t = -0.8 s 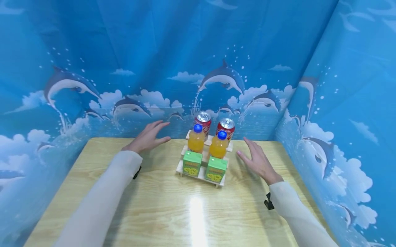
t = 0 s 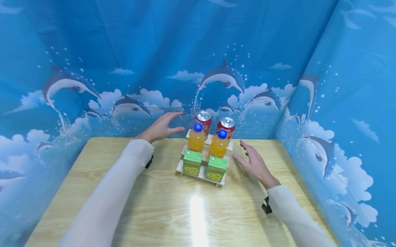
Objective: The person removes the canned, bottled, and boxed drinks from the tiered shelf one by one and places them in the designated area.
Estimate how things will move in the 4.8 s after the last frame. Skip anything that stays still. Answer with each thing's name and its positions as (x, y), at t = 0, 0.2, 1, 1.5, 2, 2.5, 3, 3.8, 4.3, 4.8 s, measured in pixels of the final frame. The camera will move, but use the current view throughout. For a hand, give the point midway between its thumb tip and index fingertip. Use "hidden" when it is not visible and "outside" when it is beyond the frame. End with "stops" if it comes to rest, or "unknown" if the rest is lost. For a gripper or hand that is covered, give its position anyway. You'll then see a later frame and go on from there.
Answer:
red cola can: (203, 121) (203, 121) (203, 121) (203, 121) (204, 121) (204, 121) (202, 120) (187, 119) (169, 120) (155, 125)
left hand: (184, 121) (187, 121) (195, 117) (201, 117) (204, 118) (206, 118) (205, 117) (188, 111) (170, 111) (155, 116)
right hand: (237, 148) (235, 149) (227, 156) (225, 159) stops

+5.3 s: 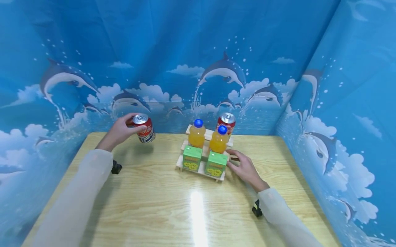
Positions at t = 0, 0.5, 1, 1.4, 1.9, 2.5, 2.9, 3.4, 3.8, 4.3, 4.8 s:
red cola can: (144, 128) (137, 135) (135, 140) (133, 142) stops
left hand: (143, 120) (137, 126) (134, 131) (132, 133) (131, 136) (133, 136) (133, 131) (135, 128) (138, 123) (150, 117) (166, 111)

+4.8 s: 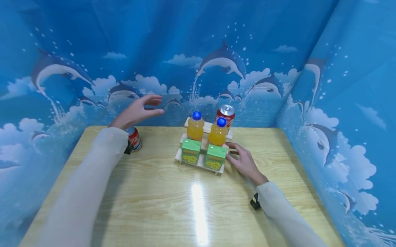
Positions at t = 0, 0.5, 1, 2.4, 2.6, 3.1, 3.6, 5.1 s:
left hand: (163, 104) (181, 102) (195, 102) (224, 106) (227, 107) (230, 110) stops

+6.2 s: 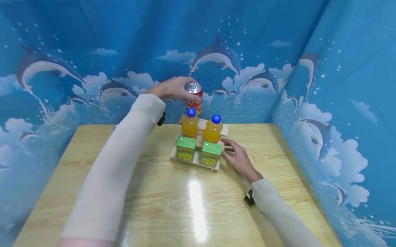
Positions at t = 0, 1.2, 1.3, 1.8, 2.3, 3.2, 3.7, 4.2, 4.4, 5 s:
red cola can with yellow band: (194, 98) (160, 99) (159, 100) (149, 103) (136, 105) (111, 108) (100, 112) (96, 119) (96, 123) (94, 132)
left hand: (198, 93) (165, 92) (163, 92) (153, 95) (140, 96) (111, 99) (98, 102) (94, 110) (93, 113) (91, 123)

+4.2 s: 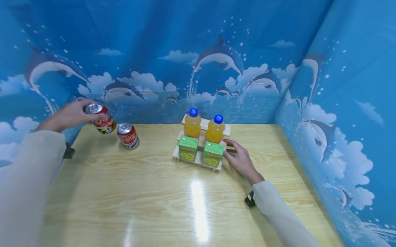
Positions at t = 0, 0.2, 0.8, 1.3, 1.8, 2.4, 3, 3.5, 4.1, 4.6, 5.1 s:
red cola can with yellow band: (101, 118) (100, 122) (98, 130) (99, 137) stops
left hand: (98, 109) (97, 112) (96, 123) (97, 129) (98, 131) (99, 132) (103, 122) (110, 118) (124, 116) (139, 117) (149, 117)

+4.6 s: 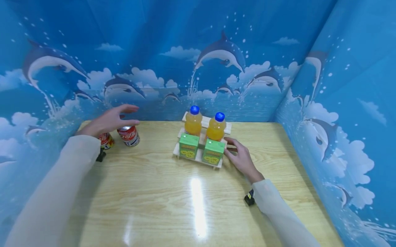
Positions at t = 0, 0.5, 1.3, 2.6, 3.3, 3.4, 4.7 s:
left hand: (139, 114) (150, 115) (167, 115) (190, 119) (198, 119) stops

